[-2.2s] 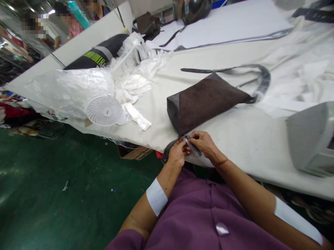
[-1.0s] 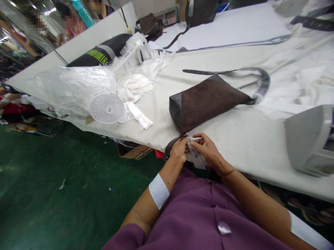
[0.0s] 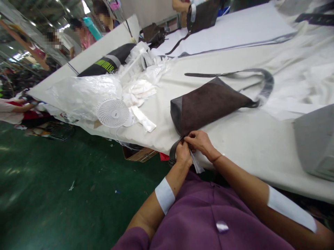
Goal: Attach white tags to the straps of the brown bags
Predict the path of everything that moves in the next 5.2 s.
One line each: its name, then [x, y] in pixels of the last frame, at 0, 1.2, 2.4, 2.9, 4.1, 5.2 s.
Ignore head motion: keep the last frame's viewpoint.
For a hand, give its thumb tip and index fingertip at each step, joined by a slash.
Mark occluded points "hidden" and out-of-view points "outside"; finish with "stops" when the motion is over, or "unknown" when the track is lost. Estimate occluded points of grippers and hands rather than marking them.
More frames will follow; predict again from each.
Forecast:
brown suede bag: [209, 104] [199, 110] [201, 110] [201, 110] [200, 110] [208, 106]
piece of clear tape: hidden hidden hidden outside outside [198, 149]
left hand: [189, 137]/[189, 139] [193, 143]/[188, 144] [194, 144]/[189, 145] [194, 144]/[189, 145] [194, 144]/[189, 145] [188, 142]/[187, 146]
right hand: [185, 138]/[187, 141] [220, 136]/[217, 135] outside outside outside [200, 151]/[200, 154]

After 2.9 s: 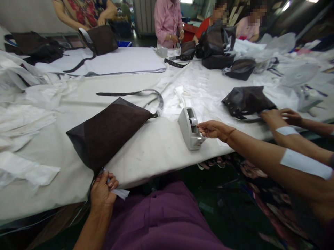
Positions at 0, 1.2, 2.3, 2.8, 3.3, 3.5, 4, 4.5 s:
brown suede bag: [109, 132] [107, 132] [106, 130] [102, 132] [103, 133] [105, 134] [103, 135] [105, 136]
white translucent tag strip: [120, 193] [119, 193] [108, 201] [96, 177] [103, 175] [107, 176] [116, 210] [114, 226]
piece of clear tape: [198, 128] [203, 140] [107, 180] [94, 176] hidden hidden hidden hidden
left hand: [112, 171]/[106, 175] [112, 170]/[107, 175] [97, 176]/[99, 180] [100, 177]/[103, 177] [105, 179]/[108, 178] [107, 180]/[109, 180] [103, 182]/[107, 185] [110, 186]/[109, 190]
right hand: [195, 126]/[199, 126] [204, 144]/[208, 143] [108, 182]/[111, 184] [95, 179]/[100, 181] [106, 173]/[111, 176] [106, 176]/[113, 177] [102, 181]/[113, 180] [105, 185]/[112, 184]

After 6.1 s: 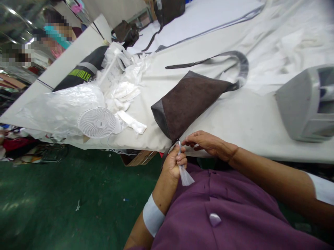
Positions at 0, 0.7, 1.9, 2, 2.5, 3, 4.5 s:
white translucent tag strip: [184, 174] [203, 158] [198, 159] [199, 159] [183, 143] hidden hidden
left hand: [178, 145]/[181, 147] [184, 152]/[180, 148] [178, 148]/[178, 150] [177, 148]/[177, 150] [180, 149]/[178, 151] [186, 145]/[187, 140] [201, 167]/[204, 166]

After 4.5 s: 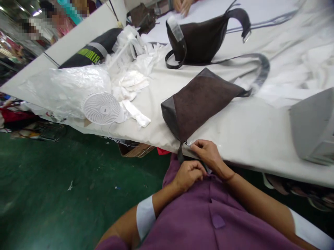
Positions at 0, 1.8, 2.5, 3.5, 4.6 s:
white translucent tag strip: hidden [207, 171] [208, 159] [202, 148] [202, 146]
left hand: [203, 170]/[206, 170] [203, 140]/[200, 143] [201, 152]/[196, 152] [202, 149]/[207, 148] [197, 146]/[195, 151]

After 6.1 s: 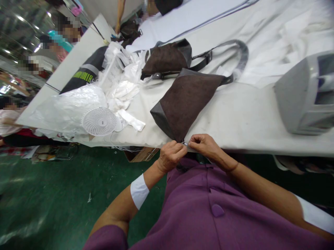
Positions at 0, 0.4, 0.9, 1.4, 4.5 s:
brown suede bag: [184, 102] [184, 101] [186, 96] [184, 94] outside
white translucent tag strip: [186, 144] [188, 143] [191, 143] [193, 142] hidden
left hand: [186, 151]/[185, 153] [187, 142]/[187, 147] [193, 140]/[191, 139] unknown
right hand: [189, 144]/[192, 147] [192, 144]/[191, 147] [194, 145]/[197, 149] [197, 142]/[199, 146] outside

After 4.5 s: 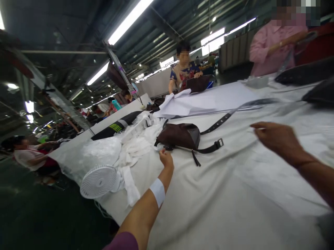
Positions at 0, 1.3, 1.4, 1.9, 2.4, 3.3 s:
brown suede bag: [178, 137] [151, 212] [154, 211] [151, 205] [148, 204] [147, 217]
white translucent tag strip: hidden hidden hidden hidden [274, 189] outside
left hand: [169, 153]/[165, 149] [211, 237]/[210, 235] [212, 241]/[210, 241] [202, 246]/[201, 249] [206, 248]/outside outside
right hand: [245, 126]/[243, 125] [220, 208]/[215, 198] [248, 207]/[240, 194] [266, 200]/[263, 200] [274, 192]/[272, 194] outside

